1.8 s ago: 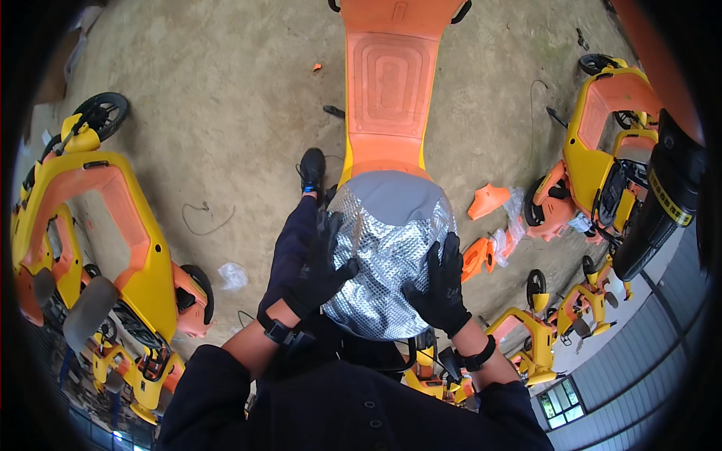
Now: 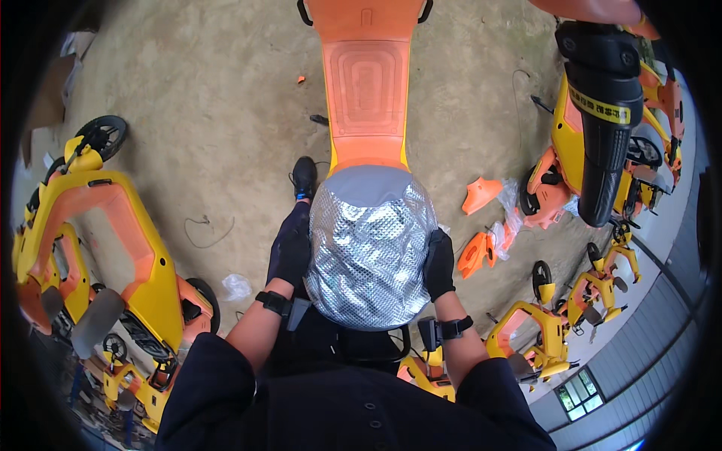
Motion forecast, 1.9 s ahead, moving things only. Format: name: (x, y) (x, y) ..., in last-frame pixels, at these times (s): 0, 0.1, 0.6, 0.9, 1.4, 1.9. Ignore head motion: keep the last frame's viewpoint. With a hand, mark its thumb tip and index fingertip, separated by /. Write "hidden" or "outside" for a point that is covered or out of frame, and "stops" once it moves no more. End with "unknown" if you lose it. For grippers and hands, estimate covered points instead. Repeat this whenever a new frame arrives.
left hand: (303, 220)/(306, 213) (302, 222)/(305, 212) (298, 219)/(301, 210) (295, 225)/(307, 219) (294, 239)/(305, 228) (293, 244)/(304, 232)
right hand: (433, 234)/(434, 228) (436, 234)/(432, 241) (430, 236)/(430, 238) (431, 238)/(428, 248) (440, 246)/(429, 239) (446, 239)/(431, 230)

